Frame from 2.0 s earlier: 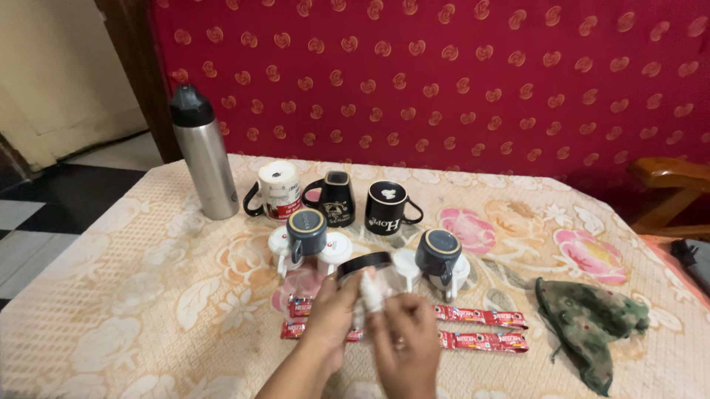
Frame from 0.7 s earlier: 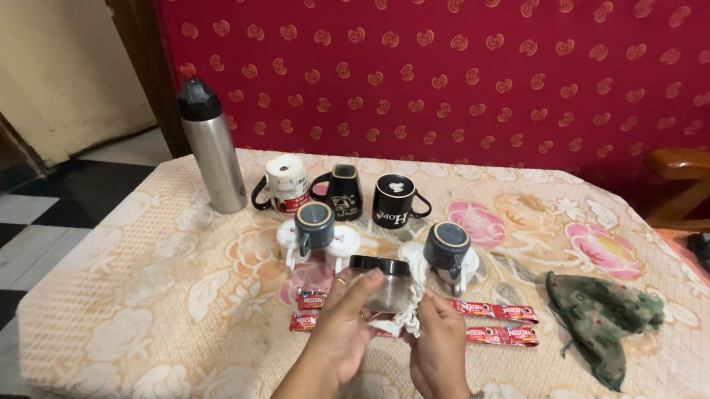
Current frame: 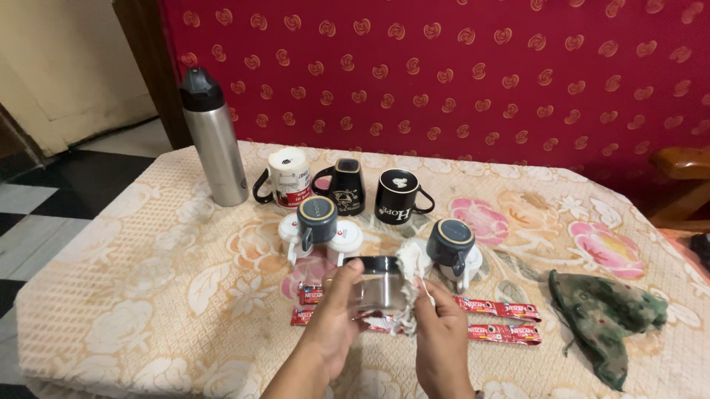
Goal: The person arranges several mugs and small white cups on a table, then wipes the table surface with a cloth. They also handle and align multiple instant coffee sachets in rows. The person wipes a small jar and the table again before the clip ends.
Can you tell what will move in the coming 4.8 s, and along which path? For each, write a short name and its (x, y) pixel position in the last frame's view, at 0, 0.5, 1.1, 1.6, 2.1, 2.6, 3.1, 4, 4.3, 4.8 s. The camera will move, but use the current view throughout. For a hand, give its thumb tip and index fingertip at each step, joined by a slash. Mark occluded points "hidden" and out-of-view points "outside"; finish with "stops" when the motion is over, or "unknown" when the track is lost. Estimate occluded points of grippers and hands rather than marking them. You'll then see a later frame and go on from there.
small clear jar with black lid: (374, 284) (380, 288) (371, 281) (371, 287) (364, 282) (367, 290) (382, 283) (379, 284) (392, 281) (392, 264)
crumpled white tissue: (410, 279) (414, 272) (412, 271) (405, 288) (415, 293) (398, 290) (423, 287) (386, 287) (382, 293) (449, 281)
left hand: (355, 265)/(372, 274) (386, 288)/(369, 265) (376, 272)/(358, 265) (383, 281)/(366, 268) (332, 255)/(368, 274) (349, 270)/(371, 282) (406, 315)/(361, 251) (386, 312)/(364, 261) (392, 305)/(376, 256) (411, 283)/(376, 245)
right hand: (418, 293)/(405, 283) (422, 291)/(406, 283) (414, 288)/(404, 281) (413, 290)/(398, 286) (429, 289)/(426, 266) (386, 309)/(382, 286) (434, 286)/(435, 272) (391, 304)/(392, 287) (390, 310)/(391, 296) (451, 291)/(445, 283)

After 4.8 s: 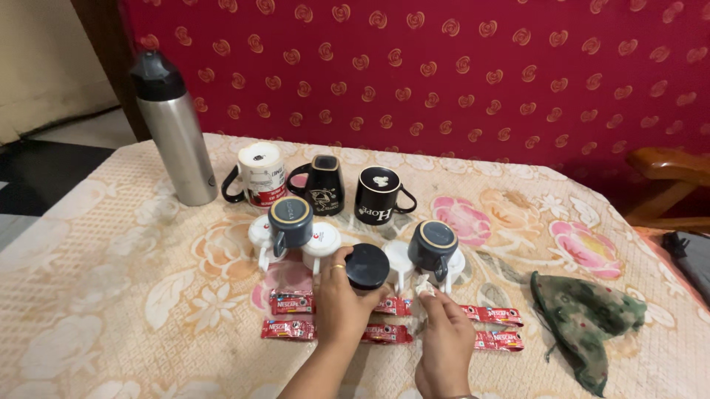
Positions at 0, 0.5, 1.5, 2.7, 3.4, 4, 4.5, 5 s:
crumpled white tissue: (425, 288) (417, 289) (478, 332) (232, 332) outside (42, 353) (9, 383) (22, 390)
green camouflage cloth: (584, 318) (584, 318) (584, 318) (300, 373) outside outside outside (3, 378)
left hand: (386, 291)/(349, 251) (376, 284)/(350, 258) (476, 299)/(471, 284) (254, 331)/(242, 299) (177, 396)/(195, 346) (41, 368)/(42, 315) (19, 396)/outside outside/(15, 343)
right hand: (427, 299)/(421, 290) (421, 297)/(417, 287) (548, 322)/(566, 311) (366, 390)/(376, 315) (206, 389)/(199, 352) (133, 361)/(88, 359) (93, 369)/(57, 375) (100, 345)/(70, 356)

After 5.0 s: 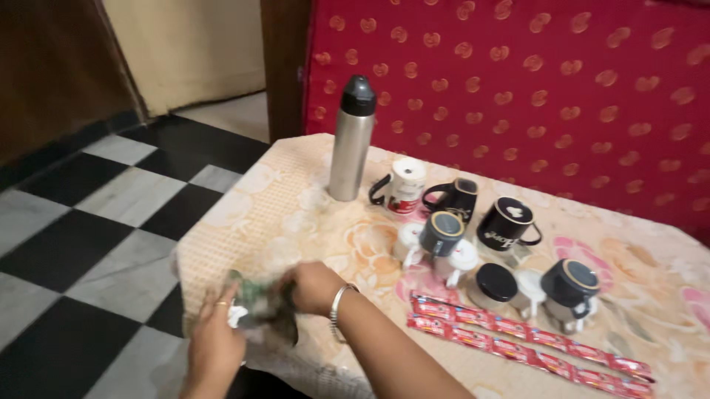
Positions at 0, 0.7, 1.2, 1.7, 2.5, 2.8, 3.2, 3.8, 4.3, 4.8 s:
crumpled white tissue: (236, 316) (243, 301) (246, 294) (247, 273) (245, 275) (245, 273) hidden hidden hidden (241, 278)
green camouflage cloth: (264, 304) (263, 296) (254, 275) (306, 259) (329, 207) (328, 205) (182, 250) (173, 239) (254, 270) (290, 303)
left hand: (233, 326)/(237, 278) (237, 318)/(230, 268) (240, 309)/(233, 265) (255, 282)/(242, 250) (276, 317)/(227, 252) (275, 317)/(227, 251) (277, 315)/(238, 260) (281, 318)/(240, 253) (275, 323)/(241, 269) (264, 315)/(236, 261)
right hand: (301, 298)/(277, 300) (296, 280)/(270, 282) (288, 282)/(258, 276) (309, 258)/(308, 226) (318, 233)/(343, 207) (326, 224)/(332, 221) (235, 236)/(219, 226) (235, 231)/(223, 222) (279, 266)/(269, 260) (320, 303)/(308, 294)

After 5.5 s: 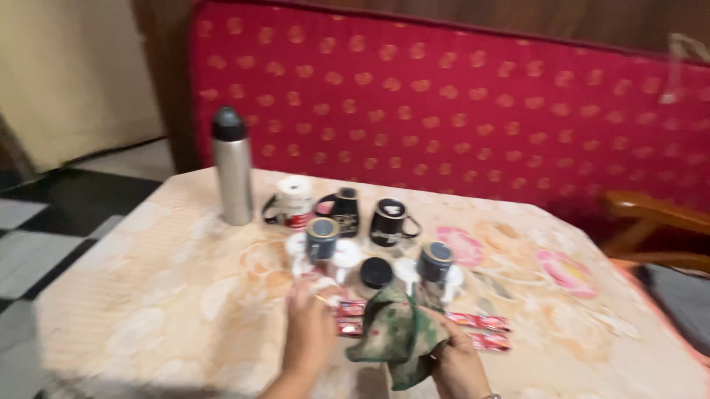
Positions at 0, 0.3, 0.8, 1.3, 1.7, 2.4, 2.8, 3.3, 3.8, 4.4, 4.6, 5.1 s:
crumpled white tissue: (331, 294) (440, 344) (489, 394) (493, 398) (495, 395) (545, 342) hidden hidden hidden hidden hidden hidden
green camouflage cloth: (399, 335) (557, 343) outside outside outside (667, 359) (633, 362) (643, 327) (659, 308) (656, 301) (532, 240) (592, 240)
left hand: (323, 311)/(336, 291) (440, 363)/(451, 342) outside/(495, 395) outside/(496, 389) outside/(498, 389) (544, 378)/(544, 334) (537, 358)/(537, 309) (523, 338)/(513, 310) (527, 334)/(515, 311) (526, 335)/(516, 311) (523, 333)/(514, 307) (518, 331)/(509, 308)
right hand: (423, 333)/(417, 308) (586, 341)/(570, 339) outside outside outside (678, 392)/(670, 360) (630, 363)/(645, 357) (616, 335)/(648, 343) (607, 324)/(623, 325) (616, 283)/(623, 279) (530, 288)/(531, 283) (559, 266)/(558, 259)

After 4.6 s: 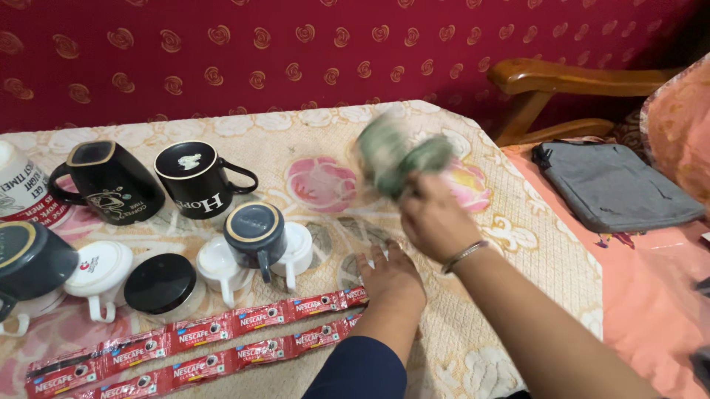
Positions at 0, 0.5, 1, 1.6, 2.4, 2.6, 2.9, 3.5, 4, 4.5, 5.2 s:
crumpled white tissue: hidden hidden hidden (388, 227) (392, 238) (364, 288) outside outside outside outside outside
green camouflage cloth: (397, 157) (472, 143) (496, 193) (456, 226) (474, 281) stops
left hand: (410, 280)/(399, 245) (405, 277)/(395, 247) (424, 281)/(403, 243) (370, 222)/(379, 194) (345, 243)/(345, 239) (301, 267)/(322, 271) outside outside outside outside outside
right hand: (412, 219)/(412, 212) (439, 185)/(436, 175) (498, 197)/(528, 178) (436, 243)/(443, 200) (435, 215)/(431, 203) (420, 257)/(420, 240) (335, 380)/(337, 340) outside outside outside outside

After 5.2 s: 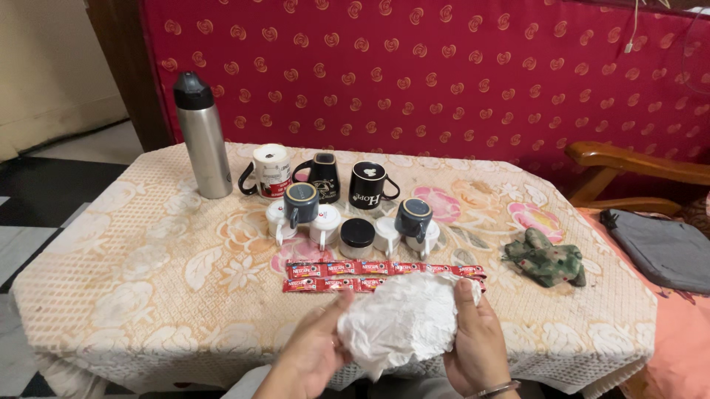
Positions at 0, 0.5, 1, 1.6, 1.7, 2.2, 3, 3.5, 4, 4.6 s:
crumpled white tissue: (404, 320) (368, 327) (371, 329) (366, 352) (365, 355) (365, 356) (371, 360) (363, 356) (363, 342) (391, 325)
left hand: (344, 297)/(360, 309) (273, 307)/(371, 292) (328, 323)/(367, 311) (334, 340)/(377, 326) (338, 354)/(376, 333) (354, 367)/(374, 322) (348, 330)/(376, 323) (356, 353)/(372, 326) (344, 334)/(373, 327) (348, 325)/(376, 317)
right hand: (464, 283)/(439, 281) (428, 290)/(409, 297) (473, 291)/(466, 290) (393, 340)/(404, 322) (393, 341)/(399, 326) (387, 358)/(380, 325) (404, 347)/(397, 319) (384, 358)/(381, 323) (409, 316)/(363, 336) (449, 305)/(426, 291)

